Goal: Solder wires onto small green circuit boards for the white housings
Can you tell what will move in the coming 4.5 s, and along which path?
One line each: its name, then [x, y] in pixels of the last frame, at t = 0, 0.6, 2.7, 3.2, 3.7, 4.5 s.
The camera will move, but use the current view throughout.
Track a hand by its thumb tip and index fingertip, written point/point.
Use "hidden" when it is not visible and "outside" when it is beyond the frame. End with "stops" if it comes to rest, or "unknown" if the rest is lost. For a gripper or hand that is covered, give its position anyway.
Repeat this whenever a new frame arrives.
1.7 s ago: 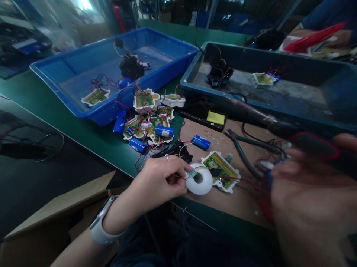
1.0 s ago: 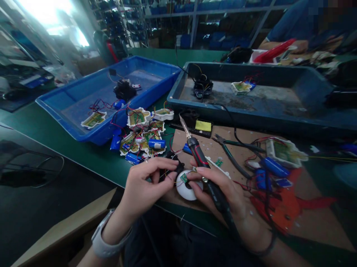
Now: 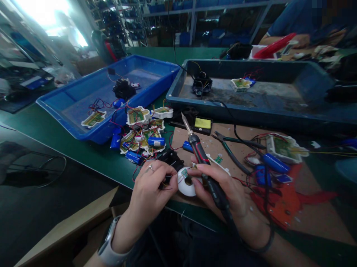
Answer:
black and red soldering iron: [203, 160] [202, 159] hidden hidden [245, 140] [197, 163]
left hand: [173, 173]/[175, 178] [179, 175]/[180, 180] [176, 176]/[178, 182] [176, 175]/[178, 183] [177, 175]/[179, 182] [163, 182]/[171, 177]

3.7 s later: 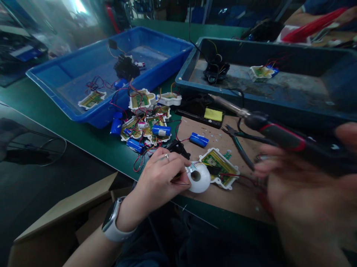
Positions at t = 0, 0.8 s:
black and red soldering iron: [282, 136] [209, 158]
left hand: [183, 168]/[185, 177] [168, 176]/[178, 171]
right hand: [332, 174]/[304, 128] [205, 188]/[199, 170]

